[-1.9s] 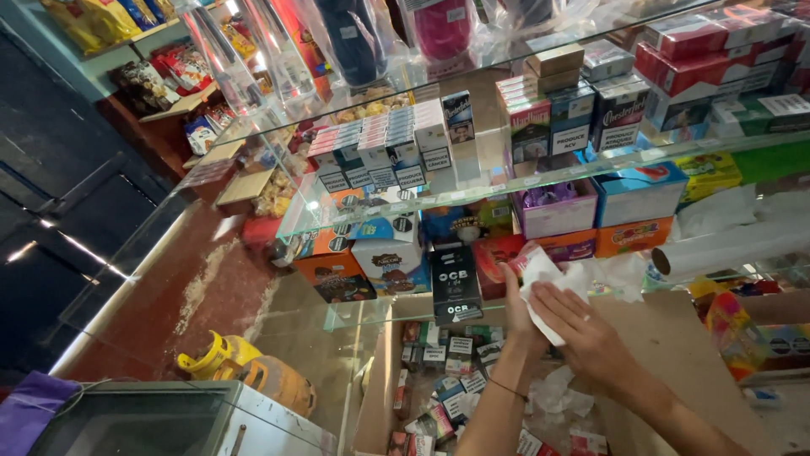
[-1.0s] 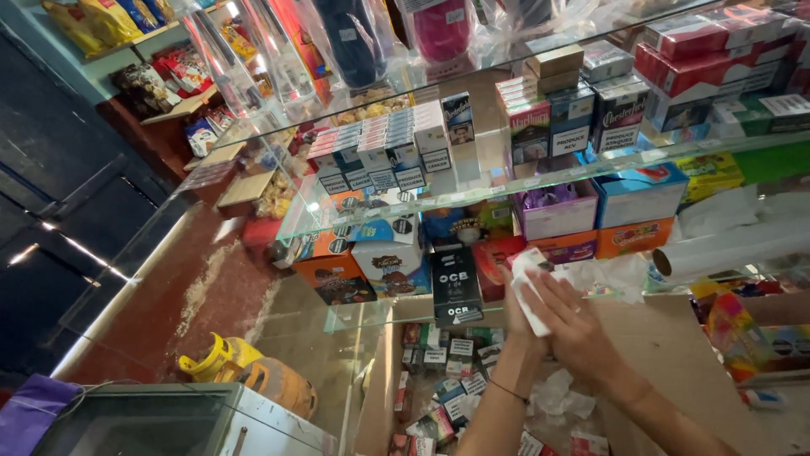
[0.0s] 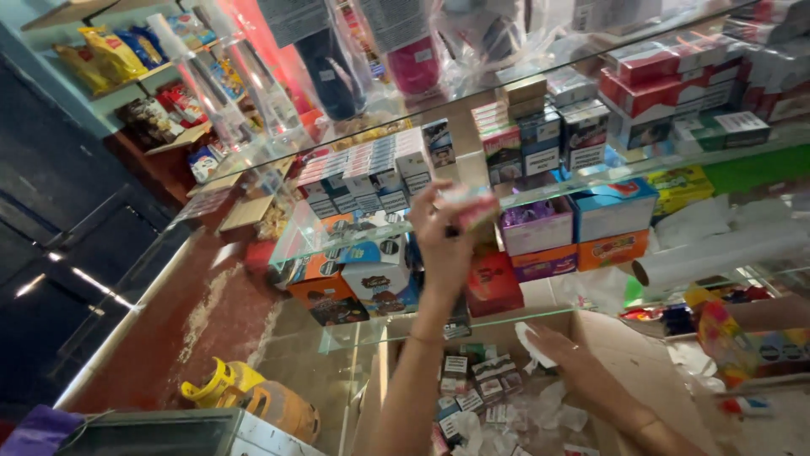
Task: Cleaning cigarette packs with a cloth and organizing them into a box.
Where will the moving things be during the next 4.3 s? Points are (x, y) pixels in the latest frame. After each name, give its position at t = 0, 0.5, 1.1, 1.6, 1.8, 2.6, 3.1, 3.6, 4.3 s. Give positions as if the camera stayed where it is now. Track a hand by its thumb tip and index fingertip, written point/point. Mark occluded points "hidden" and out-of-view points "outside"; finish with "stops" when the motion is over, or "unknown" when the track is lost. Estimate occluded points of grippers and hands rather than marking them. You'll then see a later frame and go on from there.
white cloth: (533, 343) (534, 344) (532, 344) (532, 343) (532, 344) (551, 336) (550, 339) (556, 335) (542, 279)
pink and green cigarette pack: (468, 208) (482, 110) (493, 114) stops
red and white Pier cigarette pack: hidden hidden hidden hidden hidden hidden hidden (557, 394) (515, 295)
left hand: (488, 213)/(476, 199) (474, 132)/(477, 106) (488, 107)/(476, 97) (516, 112)/(477, 94) (519, 166)/(470, 98) (548, 455)/(552, 450) (577, 437)/(571, 440) (552, 411)/(558, 378) (498, 298)/(519, 263)
right hand: (560, 382)/(522, 333) (569, 378)/(524, 331) (574, 376)/(522, 331) (569, 380)/(523, 329) (566, 372)/(522, 330) (575, 357)/(546, 325) (579, 366)/(543, 329) (570, 358)/(553, 326) (553, 313)/(545, 279)

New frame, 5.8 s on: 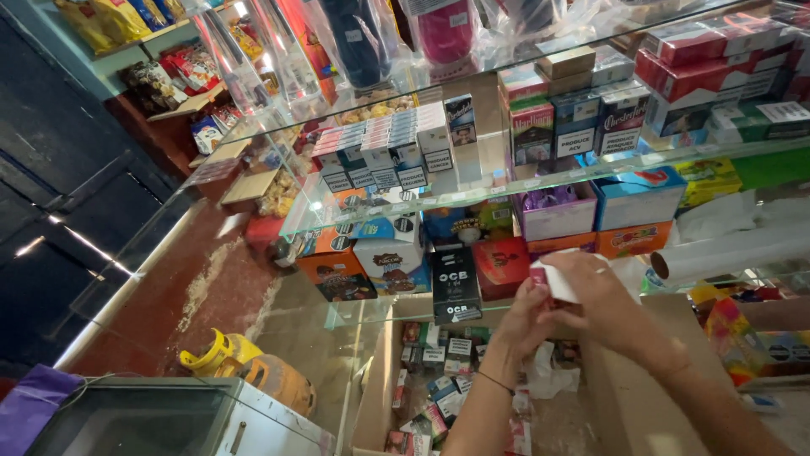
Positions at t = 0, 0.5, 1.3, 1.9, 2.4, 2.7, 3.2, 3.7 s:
white cloth: (558, 281) (583, 269) (564, 281) (565, 251) (590, 324) (645, 324) (630, 331) (577, 297)
red and white Pier cigarette pack: (540, 279) (561, 276) (543, 292) (562, 279) (549, 265) (569, 273) (577, 285) (573, 267)
left hand: (549, 288)/(560, 275) (539, 267)/(576, 263) (529, 278)/(543, 250) (566, 295)/(523, 243) (534, 282)/(500, 239) (557, 292)/(529, 240) (568, 327)/(564, 243) (592, 312)/(568, 243)
right hand: (545, 316)/(541, 264) (566, 287)/(564, 257) (548, 346)/(542, 271) (580, 280)/(578, 254) (626, 312)/(596, 305) (622, 268)/(592, 275) (591, 266)/(571, 285) (562, 310)/(556, 302)

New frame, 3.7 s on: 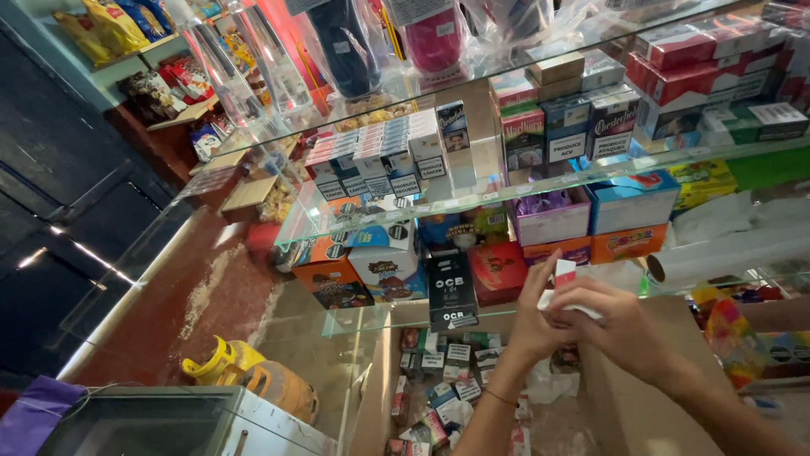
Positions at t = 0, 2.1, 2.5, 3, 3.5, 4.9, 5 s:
white cloth: (570, 305) hidden hidden hidden hidden (576, 283) (548, 288)
left hand: (584, 321)/(559, 250) (588, 292)/(567, 262) (590, 294)/(572, 265) (582, 288)/(577, 273) (501, 369)/(495, 360) (491, 266)/(527, 266) (476, 279)/(531, 266)

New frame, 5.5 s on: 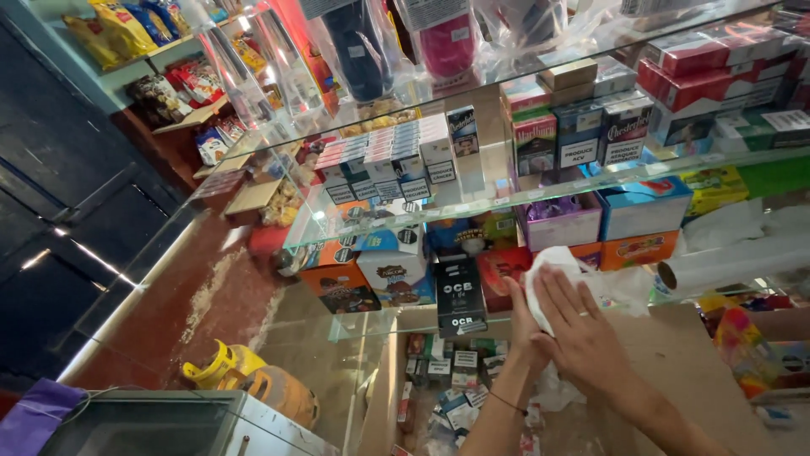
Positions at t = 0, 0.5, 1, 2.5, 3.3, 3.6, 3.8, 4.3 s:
white cloth: (552, 279) (552, 289) (567, 314) (552, 274) (551, 249) (556, 256) (573, 248) (598, 296)
pink and green cigarette pack: (531, 283) (529, 271) (521, 287) (522, 267) (550, 281) (553, 297) (564, 286) (548, 284)
left hand: (507, 278)/(555, 274) (499, 278)/(554, 272) (493, 273)/(524, 262) (506, 276)/(526, 255) (534, 277)/(528, 245) (554, 289)/(547, 254) (561, 297)/(562, 262) (511, 282)/(530, 261)
right hand: (529, 337)/(532, 282) (569, 329)/(538, 299) (591, 348)/(565, 315) (564, 331)/(536, 284) (565, 282)/(549, 248) (560, 290)/(535, 267) (577, 278)/(556, 263) (565, 322)/(550, 259)

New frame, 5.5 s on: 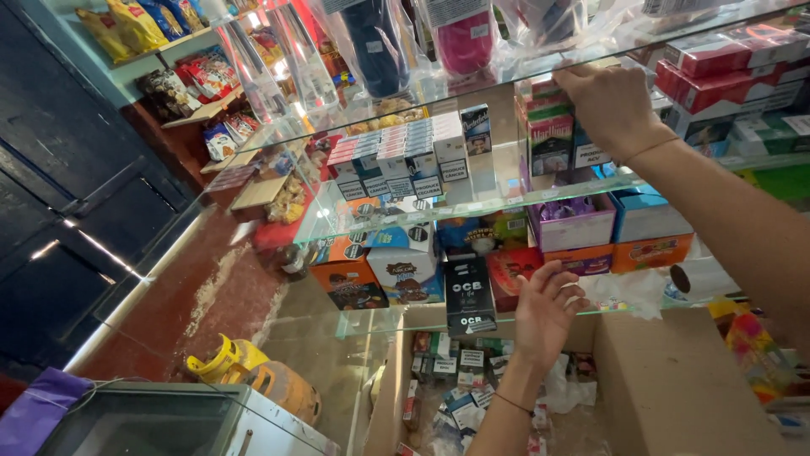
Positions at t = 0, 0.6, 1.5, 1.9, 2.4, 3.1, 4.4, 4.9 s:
white cloth: hidden hidden hidden (663, 265) (577, 286) (595, 264) (607, 257) (587, 266)
white cigarette pack: hidden hidden hidden (545, 282) hidden hidden (574, 263) (569, 272)
left hand: (520, 276)/(560, 264) (545, 277)/(571, 272) (454, 447)/(442, 441) (539, 274)/(537, 256) (530, 259)/(562, 247) (521, 271)/(575, 250) (560, 279)/(562, 262) (568, 282)/(569, 262)
right hand: (553, 99)/(562, 82) (565, 85)/(549, 76) (680, 282)/(668, 264) (659, 254)/(668, 217) (538, 309)/(523, 283) (552, 296)/(550, 253) (601, 260)/(598, 237) (568, 265)/(566, 240)

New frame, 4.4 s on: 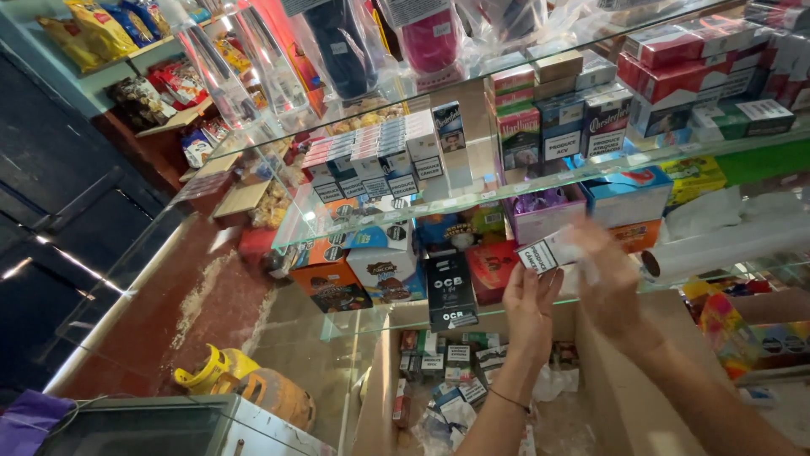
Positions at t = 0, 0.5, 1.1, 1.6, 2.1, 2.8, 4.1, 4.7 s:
white cloth: (572, 247) (555, 257) (612, 229) (557, 271) (548, 265) (450, 174) (541, 225) (651, 283)
white cigarette pack: (544, 255) (539, 263) (529, 253) (533, 258) (515, 254) (428, 158) stops
left hand: (532, 271)/(534, 254) (540, 274)/(540, 254) (522, 270)/(515, 257) (540, 270)/(534, 262) (521, 260)/(518, 248) (525, 264)/(532, 249) (599, 325)/(591, 332) (511, 445)/(522, 432)
right hand: (566, 250)/(563, 228) (538, 257)/(535, 232) (598, 223)/(588, 220) (557, 235)/(541, 246) (510, 259)/(517, 250) (430, 175)/(439, 155) (521, 205)/(542, 165) (642, 260)/(650, 238)

